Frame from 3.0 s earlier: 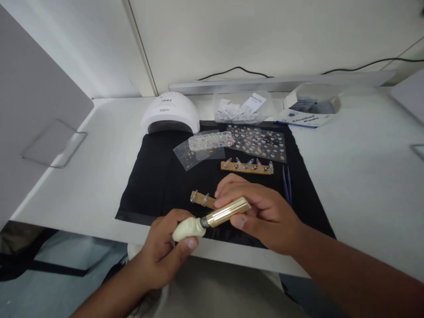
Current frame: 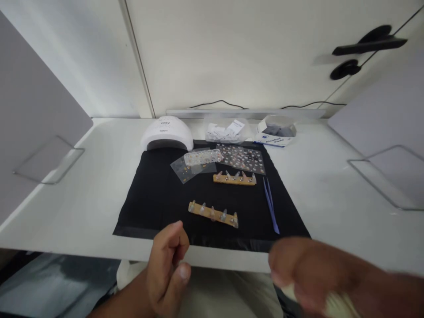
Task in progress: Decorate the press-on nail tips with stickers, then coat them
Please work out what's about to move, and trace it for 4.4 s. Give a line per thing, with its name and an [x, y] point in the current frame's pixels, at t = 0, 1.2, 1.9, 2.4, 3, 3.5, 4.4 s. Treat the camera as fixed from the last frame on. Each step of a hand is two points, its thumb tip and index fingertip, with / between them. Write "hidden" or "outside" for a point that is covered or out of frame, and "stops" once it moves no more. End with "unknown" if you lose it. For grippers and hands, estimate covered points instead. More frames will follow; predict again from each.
cream nail polish bottle: hidden [206, 230] [189, 230] [162, 217] [151, 213] stops
gold polish cap with brush: hidden [226, 206] [250, 189] [259, 190] [227, 183] [219, 190] [215, 190]
left hand: [182, 267]/[178, 219] [215, 236]/[217, 215] [191, 237]/[191, 227] [161, 220]/[164, 213] [151, 214]/[152, 208] stops

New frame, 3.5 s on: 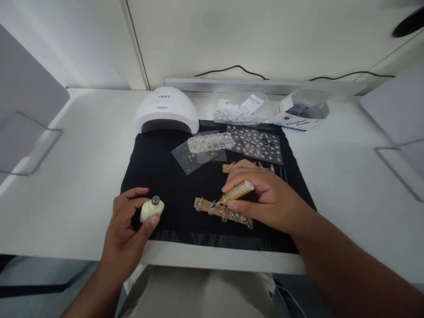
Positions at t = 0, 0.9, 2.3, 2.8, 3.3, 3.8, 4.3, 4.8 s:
cream nail polish bottle: [152, 209] [151, 210] [151, 211] [151, 211] [151, 211] [151, 212] [162, 218] [187, 231]
gold polish cap with brush: [237, 192] [230, 190] [232, 183] [229, 186] [231, 186] [231, 186] [252, 185] [255, 198]
left hand: [152, 211]/[152, 204] [151, 212]/[153, 205] [152, 213]/[153, 206] [153, 212]/[154, 205] [153, 212]/[153, 205] [153, 212]/[154, 205] [163, 221]/[166, 213] [191, 236]/[195, 228]
right hand: [223, 199]/[223, 195] [221, 196]/[222, 197] [226, 187]/[225, 187] [223, 189]/[223, 192] [224, 189]/[226, 193] [225, 189]/[226, 191] [238, 189]/[237, 187] [248, 205]/[238, 196]

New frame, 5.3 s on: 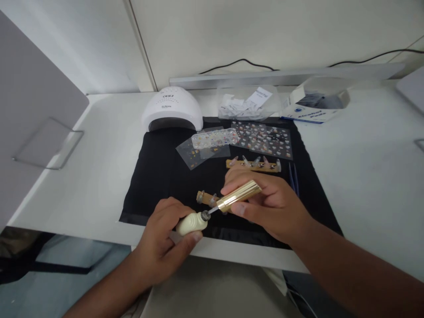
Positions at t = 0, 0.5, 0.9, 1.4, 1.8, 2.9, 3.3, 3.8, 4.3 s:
cream nail polish bottle: [191, 223] [194, 248] [193, 256] [188, 260] [190, 256] [200, 265] [202, 257] [208, 263] [211, 268]
gold polish cap with brush: [238, 195] [251, 259] [245, 291] [231, 288] [228, 273] [244, 297] [240, 267] [254, 279] [268, 279]
left hand: [197, 230]/[198, 224] [206, 271]/[211, 244] [195, 286]/[204, 254] [193, 279]/[200, 251] [194, 273]/[202, 250] [203, 271]/[212, 253] [208, 286]/[216, 265] [214, 278]/[221, 262] [219, 290]/[225, 266]
right hand: [225, 203]/[222, 197] [225, 266]/[222, 257] [218, 297]/[213, 287] [211, 285]/[207, 278] [217, 295]/[206, 271] [229, 292]/[220, 278] [230, 299]/[223, 294] [240, 282]/[236, 282] [246, 283]/[244, 279]

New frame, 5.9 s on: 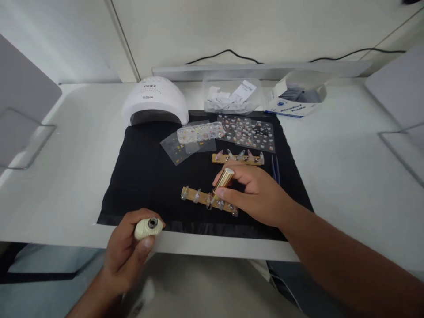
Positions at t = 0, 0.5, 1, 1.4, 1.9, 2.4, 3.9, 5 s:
cream nail polish bottle: [148, 228] [148, 229] [147, 230] [147, 230] [148, 231] [149, 231] [149, 231] [170, 228]
gold polish cap with brush: [223, 181] [222, 181] [222, 183] [226, 182] [226, 181] [226, 181] [224, 188] [240, 178]
left hand: [149, 234]/[151, 219] [150, 235]/[151, 219] [149, 236]/[153, 220] [150, 237]/[154, 221] [149, 240]/[153, 222] [150, 239]/[153, 222] [151, 238]/[154, 221] [173, 234]/[176, 220]
right hand: [215, 187]/[218, 192] [214, 186]/[219, 193] [215, 187]/[219, 194] [218, 184]/[221, 192] [218, 183]/[221, 190] [217, 184]/[220, 191] [216, 192]/[220, 198] [227, 183]/[227, 182]

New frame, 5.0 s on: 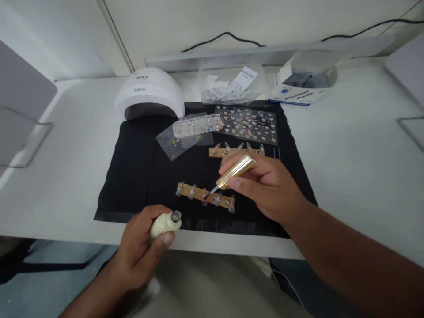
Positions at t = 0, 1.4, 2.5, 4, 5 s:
cream nail polish bottle: [165, 224] [191, 223] [200, 216] [183, 257] [163, 220]
gold polish cap with brush: [235, 171] [241, 193] [261, 191] [279, 281] [316, 175]
left hand: [168, 230]/[171, 216] [202, 227]/[205, 219] [213, 224]/[218, 214] [201, 275]/[194, 247] [169, 227]/[169, 212]
right hand: [222, 177]/[222, 177] [222, 212]/[219, 201] [253, 205]/[233, 196] [230, 273]/[236, 278] [270, 184]/[276, 181]

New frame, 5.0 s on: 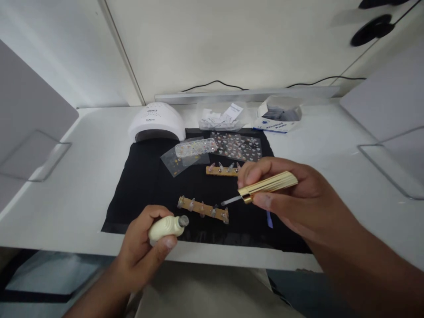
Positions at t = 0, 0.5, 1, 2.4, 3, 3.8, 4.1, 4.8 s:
cream nail polish bottle: [166, 228] [148, 220] [148, 222] [149, 221] [150, 222] [151, 223] [168, 230] [180, 224]
gold polish cap with brush: [267, 186] [217, 193] [218, 192] [218, 191] [218, 191] [226, 184] [230, 188] [229, 194]
left hand: [171, 233]/[171, 221] [154, 219]/[152, 216] [153, 223]/[150, 216] [157, 221]/[152, 216] [158, 220]/[153, 217] [157, 223]/[154, 219] [172, 232]/[172, 225] [187, 229]/[184, 222]
right hand: [241, 192]/[247, 191] [209, 200]/[212, 199] [210, 197]/[214, 196] [210, 196]/[214, 197] [210, 194]/[214, 195] [215, 189]/[219, 188] [218, 192]/[221, 190] [216, 199]/[219, 197]

